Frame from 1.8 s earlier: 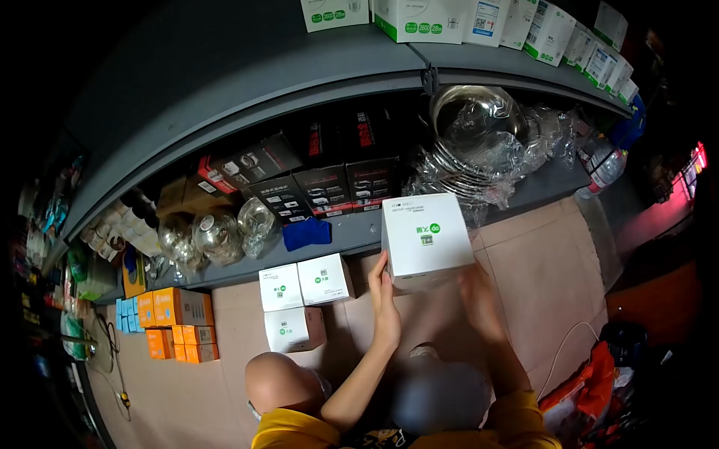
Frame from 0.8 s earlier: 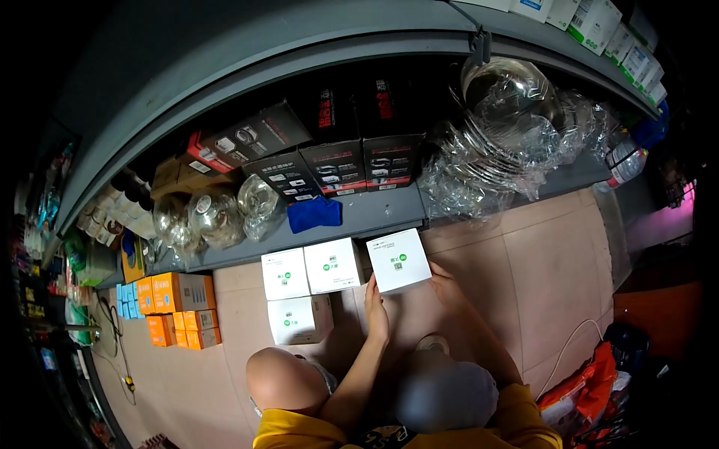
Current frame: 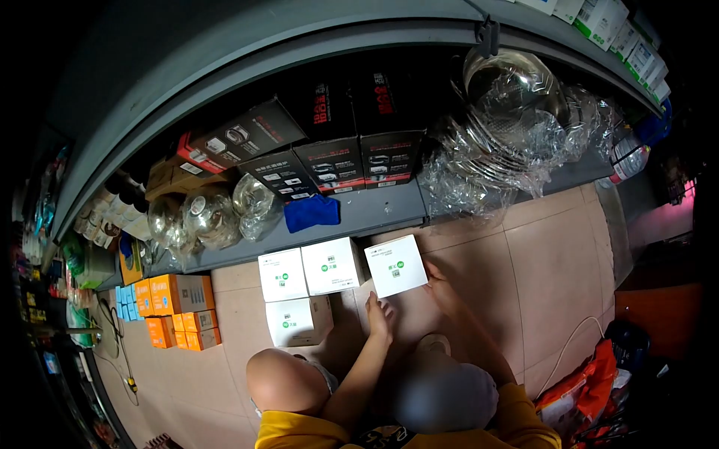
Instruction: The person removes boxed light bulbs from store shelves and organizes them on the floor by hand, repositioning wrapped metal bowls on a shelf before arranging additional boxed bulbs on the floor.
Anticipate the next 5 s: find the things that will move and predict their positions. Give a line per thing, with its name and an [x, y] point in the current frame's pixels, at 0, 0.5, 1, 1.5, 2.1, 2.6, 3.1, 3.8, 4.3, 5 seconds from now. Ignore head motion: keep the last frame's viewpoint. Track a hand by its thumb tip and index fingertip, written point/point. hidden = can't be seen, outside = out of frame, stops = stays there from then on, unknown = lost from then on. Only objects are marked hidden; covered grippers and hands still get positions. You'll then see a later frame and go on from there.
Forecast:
white and green light bulb box: [397, 266] [389, 263] [382, 260] stops
left hand: [371, 293]/[375, 293] [368, 290]/[377, 285] [365, 290]/[366, 284] [370, 290]/[364, 283] [373, 292]/[376, 285] [384, 292]/[394, 288] [420, 290]/[433, 272] unknown
right hand: [421, 275]/[416, 259] [424, 269]/[414, 265] [415, 267]/[406, 264] [412, 262]/[404, 260] [426, 268]/[421, 266] [455, 274]/[447, 271] [514, 247]/[496, 235] unknown

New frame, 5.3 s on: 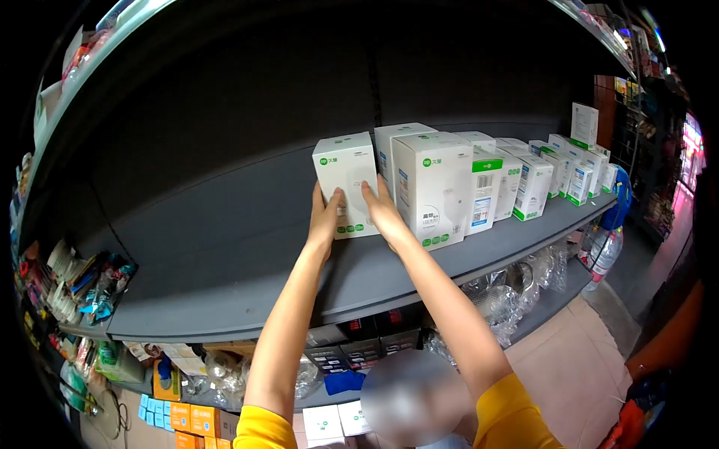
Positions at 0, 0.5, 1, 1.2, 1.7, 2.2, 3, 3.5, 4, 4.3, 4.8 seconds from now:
white and green light bulb box: [347, 185] [325, 196] [344, 251] [349, 270] [388, 334] [396, 361] [404, 388] [412, 397] [420, 404] [429, 405] [424, 423]
left hand: [337, 191]/[325, 181] [313, 233]/[289, 211] [319, 339]/[295, 293] [323, 369]/[297, 324] [369, 403]/[331, 372] [387, 420]/[352, 390] [358, 423]/[364, 403] [374, 417]/[385, 406] [387, 424]/[395, 412] [394, 424]/[399, 411] [395, 429]/[403, 424]
right hand: [364, 182]/[378, 175] [348, 237]/[383, 194] [386, 338]/[430, 274] [401, 378]/[445, 312] [433, 411]/[463, 355] [429, 419]/[455, 375] [450, 410]/[448, 390] [448, 408]/[447, 392] [456, 413]/[451, 400] [462, 414]/[456, 399] [455, 424]/[448, 417]

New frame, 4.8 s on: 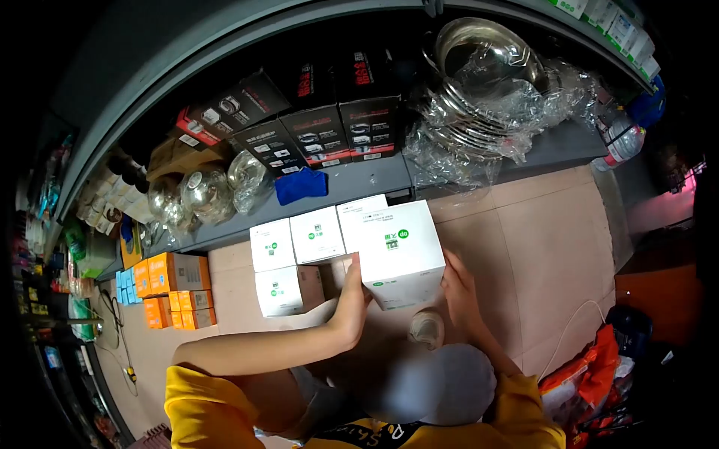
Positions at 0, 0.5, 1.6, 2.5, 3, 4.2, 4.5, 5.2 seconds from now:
white and green light bulb box: [400, 254] [385, 287] [378, 274] stops
left hand: [354, 256]/[369, 251] [355, 300]/[369, 296] [349, 281]/[359, 273] [352, 290]/[351, 288] [365, 320]/[360, 310] [510, 324]/[530, 278] [529, 282]/[538, 234] [545, 302]/[551, 267]
right hand: [444, 263]/[434, 248] [426, 278]/[414, 279] [408, 269]/[401, 265] [566, 302]/[503, 322] [637, 264]/[592, 363] unknown

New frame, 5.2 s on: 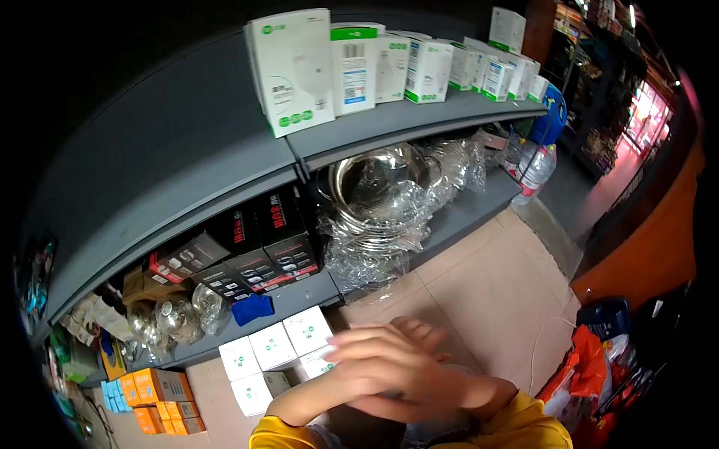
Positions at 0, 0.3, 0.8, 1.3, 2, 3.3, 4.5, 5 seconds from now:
left hand: [432, 356]/[430, 331] [425, 361]/[427, 327] [427, 357]/[424, 318] [409, 331]/[404, 304] [338, 198]/[329, 194] [335, 197]/[324, 195] [319, 209]/[304, 201] [301, 253]/[289, 229]
right hand: [364, 403]/[342, 379] [336, 386]/[331, 354] [342, 389]/[336, 360] [368, 339]/[354, 330] [421, 196]/[428, 206] [428, 188]/[430, 196] [459, 194]/[459, 199] [399, 229]/[399, 228]

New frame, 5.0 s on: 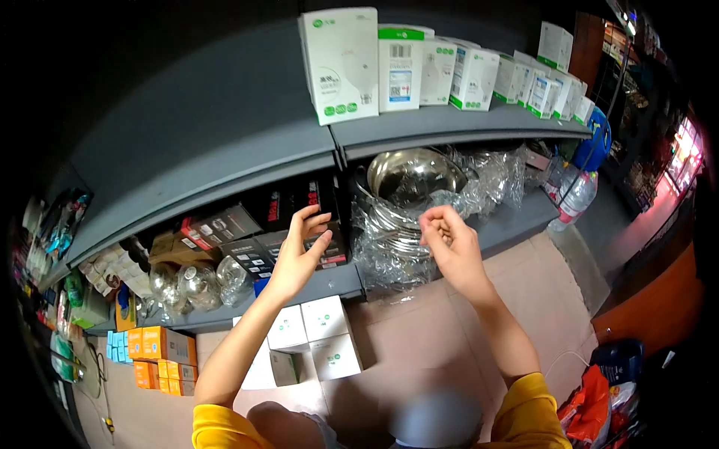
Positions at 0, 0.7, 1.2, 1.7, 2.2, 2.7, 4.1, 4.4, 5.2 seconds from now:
white and green light bulb box: [342, 65] [341, 62] [333, 62] [325, 30] [419, 144] [397, 264] [374, 319] stops
left hand: [327, 235]/[320, 211] [318, 67]/[293, 62] [327, 66]/[302, 58] [311, 60]/[268, 47] [399, 245]/[340, 194] [397, 311]/[357, 289] [383, 347]/[359, 338] stops
right hand: [424, 225]/[425, 224] [371, 70]/[384, 61] [351, 73]/[367, 64] [349, 46]/[377, 30] [486, 218]/[476, 180] [443, 298]/[432, 280] [400, 320]/[394, 319] [401, 324]/[396, 322] [400, 322]/[392, 327]

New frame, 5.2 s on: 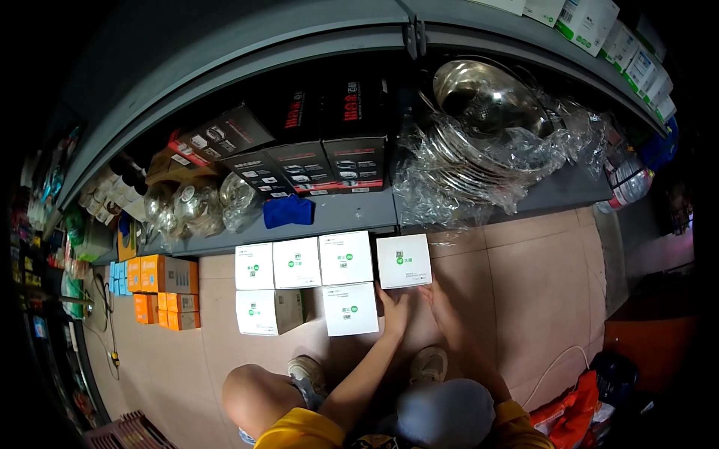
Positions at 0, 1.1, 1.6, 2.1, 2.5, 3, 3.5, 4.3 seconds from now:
left hand: [407, 295]/[377, 280] [419, 280]/[420, 270] outside outside outside outside outside outside
right hand: [434, 275]/[422, 276] [505, 250]/[498, 239] outside outside outside outside outside outside

